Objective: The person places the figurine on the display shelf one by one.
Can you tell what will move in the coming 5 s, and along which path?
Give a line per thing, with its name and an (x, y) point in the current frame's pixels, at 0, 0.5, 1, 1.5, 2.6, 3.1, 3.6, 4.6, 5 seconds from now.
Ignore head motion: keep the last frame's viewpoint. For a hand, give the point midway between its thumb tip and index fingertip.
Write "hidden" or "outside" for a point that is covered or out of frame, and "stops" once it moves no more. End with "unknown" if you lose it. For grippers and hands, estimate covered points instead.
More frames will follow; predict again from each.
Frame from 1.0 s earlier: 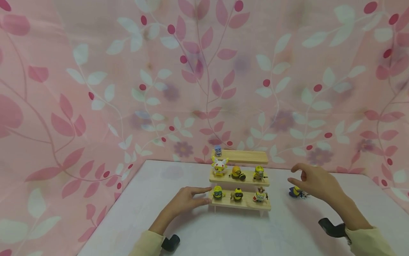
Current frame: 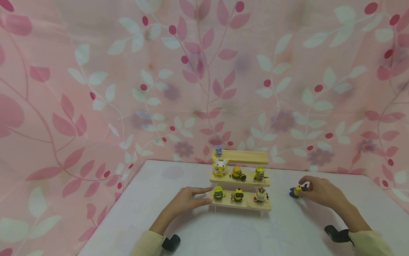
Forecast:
yellow minion figurine with purple cape: (296, 191) (296, 191) (297, 189) (298, 184) (289, 168) (275, 161) (260, 153) (242, 148) (237, 150)
right hand: (298, 191) (297, 193) (298, 191) (299, 186) (289, 170) (276, 162) (260, 153) (241, 148) (237, 150)

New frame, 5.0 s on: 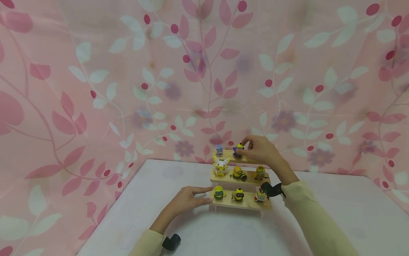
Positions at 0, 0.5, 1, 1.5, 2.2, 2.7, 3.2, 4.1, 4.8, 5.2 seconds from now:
right hand: (238, 150) (235, 151) (237, 152) (248, 154) (267, 161) (279, 169) (289, 179) (302, 190) (306, 194) (304, 194)

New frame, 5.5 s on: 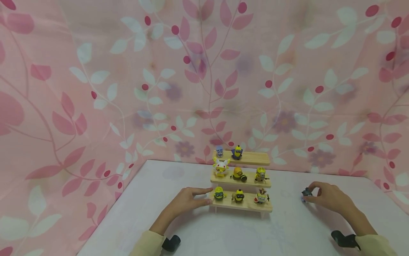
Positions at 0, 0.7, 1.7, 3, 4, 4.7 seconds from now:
dark gray pointy-eared figurine: (307, 194) (309, 191) (299, 178) (272, 156) (261, 152) (259, 152)
right hand: (306, 196) (308, 195) (297, 181) (271, 159) (260, 154) (259, 155)

